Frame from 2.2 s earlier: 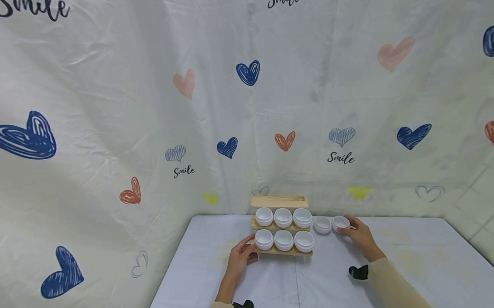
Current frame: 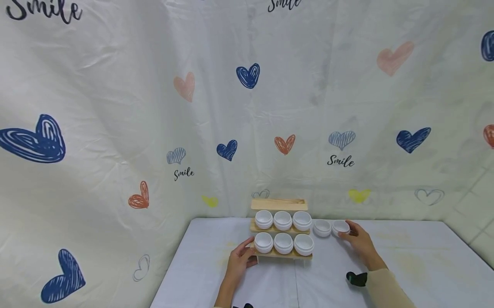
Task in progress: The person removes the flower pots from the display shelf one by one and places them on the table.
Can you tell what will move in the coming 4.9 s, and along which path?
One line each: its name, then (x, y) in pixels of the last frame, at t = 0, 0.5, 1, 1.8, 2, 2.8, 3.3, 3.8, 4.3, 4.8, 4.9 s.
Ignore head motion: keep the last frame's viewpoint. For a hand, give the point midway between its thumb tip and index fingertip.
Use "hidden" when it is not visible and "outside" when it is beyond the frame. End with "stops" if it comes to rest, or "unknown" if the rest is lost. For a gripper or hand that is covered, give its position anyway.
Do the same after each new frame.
right hand: (350, 227) (351, 228) (360, 229) (361, 233) (354, 229) (328, 219) (321, 217) (315, 216) (311, 217) stops

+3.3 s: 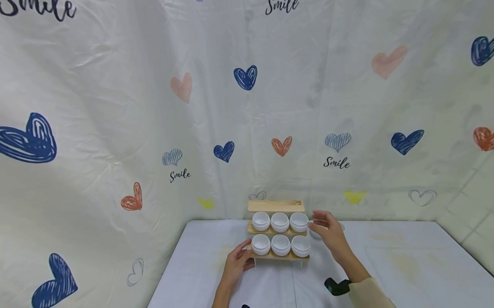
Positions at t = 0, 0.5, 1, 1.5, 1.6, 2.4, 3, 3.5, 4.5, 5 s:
right hand: (317, 218) (312, 217) (308, 218) stops

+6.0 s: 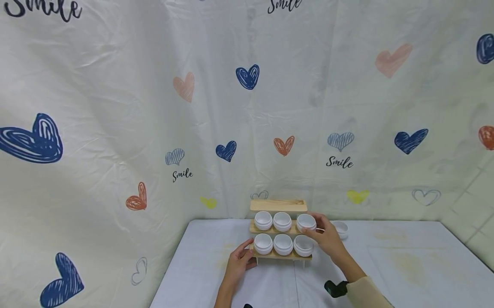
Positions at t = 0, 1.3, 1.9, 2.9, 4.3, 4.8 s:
small white ceramic flower pot: (306, 223) (316, 222) (321, 225) (324, 230) (326, 236) (326, 239)
right hand: (312, 222) (322, 222) (327, 224) (331, 231) (333, 236) (333, 239)

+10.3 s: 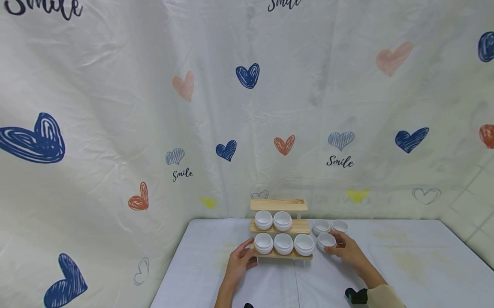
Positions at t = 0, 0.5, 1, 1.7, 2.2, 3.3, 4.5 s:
right hand: (334, 241) (335, 241) (341, 234) (308, 217) (297, 218) (290, 220) (292, 220)

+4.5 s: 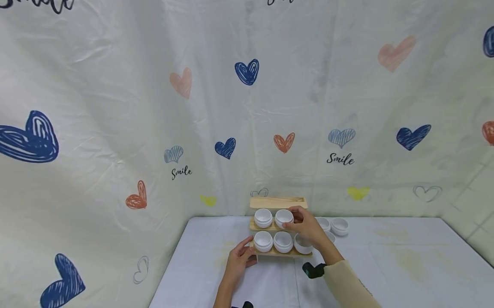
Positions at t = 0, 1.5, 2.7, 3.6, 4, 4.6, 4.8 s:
small white ceramic flower pot: (284, 218) (285, 218) (290, 218) (294, 217) (294, 217) (298, 220) (301, 221)
right hand: (292, 219) (292, 219) (297, 215) (301, 216) (301, 216) (305, 220) (308, 220)

